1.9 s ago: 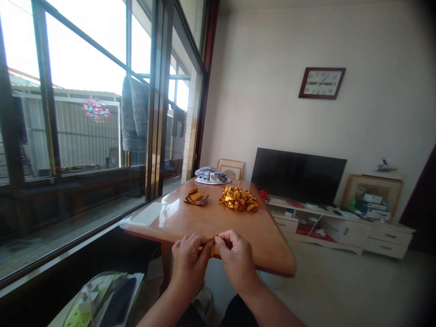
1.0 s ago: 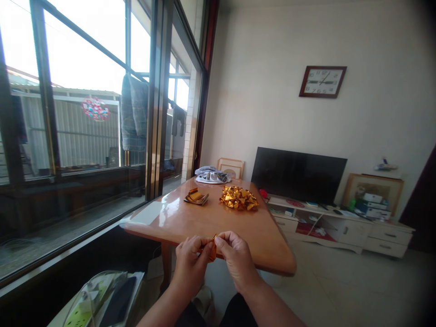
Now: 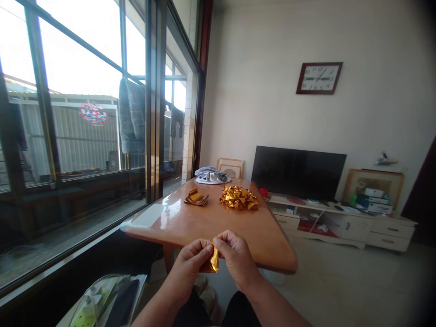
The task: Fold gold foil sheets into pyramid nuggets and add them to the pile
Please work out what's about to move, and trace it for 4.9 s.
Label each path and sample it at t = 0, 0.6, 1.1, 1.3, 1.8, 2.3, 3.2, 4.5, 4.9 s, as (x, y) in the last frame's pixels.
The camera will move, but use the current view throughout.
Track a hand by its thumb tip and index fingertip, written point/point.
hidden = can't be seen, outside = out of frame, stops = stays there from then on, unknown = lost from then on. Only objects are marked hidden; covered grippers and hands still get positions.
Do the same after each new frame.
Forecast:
gold foil pyramid nugget: (215, 258) (210, 261) (210, 248) (209, 248) (207, 252) (208, 251) (209, 243) (211, 247) (211, 249)
left hand: (213, 247)/(215, 255) (214, 250)/(214, 257) (199, 246)/(201, 247) (200, 250)/(203, 249) (198, 249)/(199, 250) (203, 248)/(202, 252) (206, 247)/(202, 237) (208, 253)/(208, 244) (207, 255)/(210, 243)
right hand: (216, 240)/(218, 246) (214, 243)/(213, 249) (222, 234)/(220, 240) (221, 236)/(219, 241) (215, 246)/(216, 247) (217, 249)/(219, 251) (220, 249)/(218, 236) (221, 255)/(213, 242) (221, 256)/(212, 244)

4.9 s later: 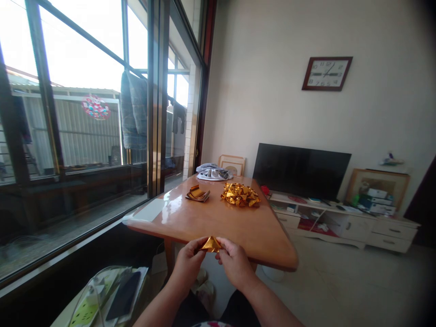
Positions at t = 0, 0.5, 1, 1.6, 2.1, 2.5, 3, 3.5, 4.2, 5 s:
left hand: (208, 251)/(210, 239) (208, 252)/(211, 242) (206, 256)/(207, 249) (205, 255)/(207, 247) (205, 251)/(202, 245) (205, 250)/(203, 246) (205, 249)/(203, 245) (202, 246)/(202, 242) (203, 250)/(205, 248) (203, 250)/(204, 248)
right hand: (221, 251)/(212, 239) (220, 252)/(215, 244) (222, 250)/(218, 249) (223, 250)/(217, 252) (222, 250)/(222, 245) (221, 249)/(220, 250) (221, 249)/(222, 248) (221, 245)/(223, 246) (221, 247)/(223, 246) (221, 249)/(221, 251)

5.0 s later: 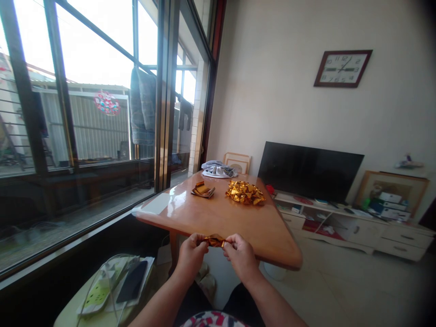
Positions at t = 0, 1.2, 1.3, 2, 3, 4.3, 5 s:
left hand: (208, 243)/(209, 242) (210, 240)/(208, 244) (210, 240)/(208, 244) (210, 237)/(209, 240) (206, 241)/(203, 245) (212, 242)/(212, 231) (215, 246)/(215, 235)

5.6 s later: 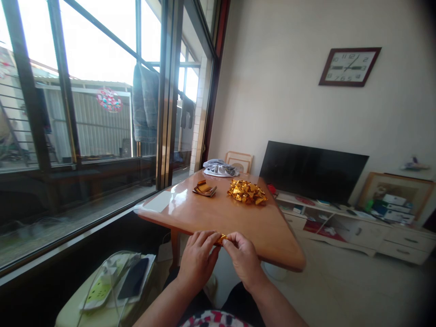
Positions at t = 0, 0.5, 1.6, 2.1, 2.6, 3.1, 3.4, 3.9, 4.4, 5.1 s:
gold foil pyramid nugget: (221, 240) (217, 234) (215, 241) (218, 240) (217, 240) (218, 241) (217, 242) (216, 233) (221, 214) (224, 199)
left hand: (217, 248)/(222, 236) (217, 241)/(213, 228) (208, 234)/(216, 238) (212, 240)/(213, 234) (211, 243)/(212, 234) (212, 243)/(215, 236) (210, 241)/(212, 235) (210, 230)/(213, 228) (218, 212)/(219, 214) (225, 199)/(225, 201)
right hand: (224, 239)/(226, 245) (224, 241)/(224, 246) (227, 241)/(229, 253) (231, 241)/(231, 251) (230, 246)/(228, 251) (231, 247)/(228, 252) (230, 246)/(228, 250) (229, 234)/(228, 239) (232, 225)/(229, 224) (236, 203)/(236, 205)

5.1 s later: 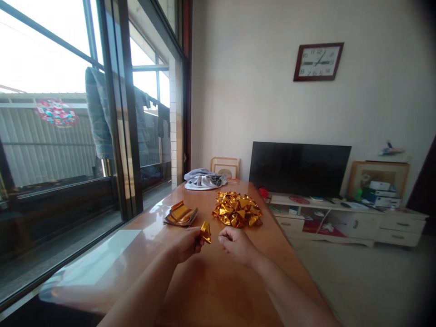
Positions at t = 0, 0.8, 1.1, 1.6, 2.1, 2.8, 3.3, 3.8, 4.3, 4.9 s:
gold foil pyramid nugget: (205, 233) (215, 227) (217, 230) (218, 229) (219, 229) (219, 230) (217, 230) (219, 229) (241, 203) (243, 203)
left hand: (206, 233)/(206, 236) (208, 227)/(208, 227) (210, 230)/(211, 227) (212, 231)/(217, 228) (213, 234)/(219, 224) (212, 238)/(222, 226) (209, 237)/(217, 227) (210, 235)/(215, 223) (191, 218)/(192, 217) (195, 218)/(191, 212)
right hand: (221, 240)/(222, 244) (223, 238)/(224, 229) (223, 239)/(223, 225) (223, 238)/(220, 225) (223, 240)/(219, 222) (223, 241)/(218, 224) (225, 237)/(226, 237) (231, 230)/(231, 236) (241, 209)/(241, 213) (238, 207)/(237, 210)

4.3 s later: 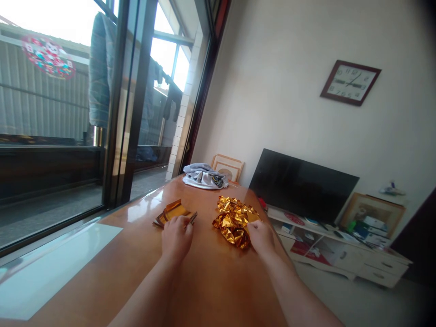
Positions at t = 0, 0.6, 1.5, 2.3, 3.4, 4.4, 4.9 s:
gold foil sheet with white back: (175, 213) (175, 213) (175, 216) (175, 217) (197, 215) (220, 275) (225, 264)
left hand: (189, 224)/(189, 223) (193, 226)/(188, 215) (185, 229)/(187, 233) (182, 226)/(183, 231) (194, 220)/(190, 221) (224, 265)/(217, 263) (217, 291)/(221, 287)
right hand: (250, 226)/(248, 230) (247, 223)/(243, 225) (202, 236)/(201, 241) (230, 267)/(227, 274) (234, 260)/(231, 265) (233, 271)/(227, 261) (236, 267)/(233, 264)

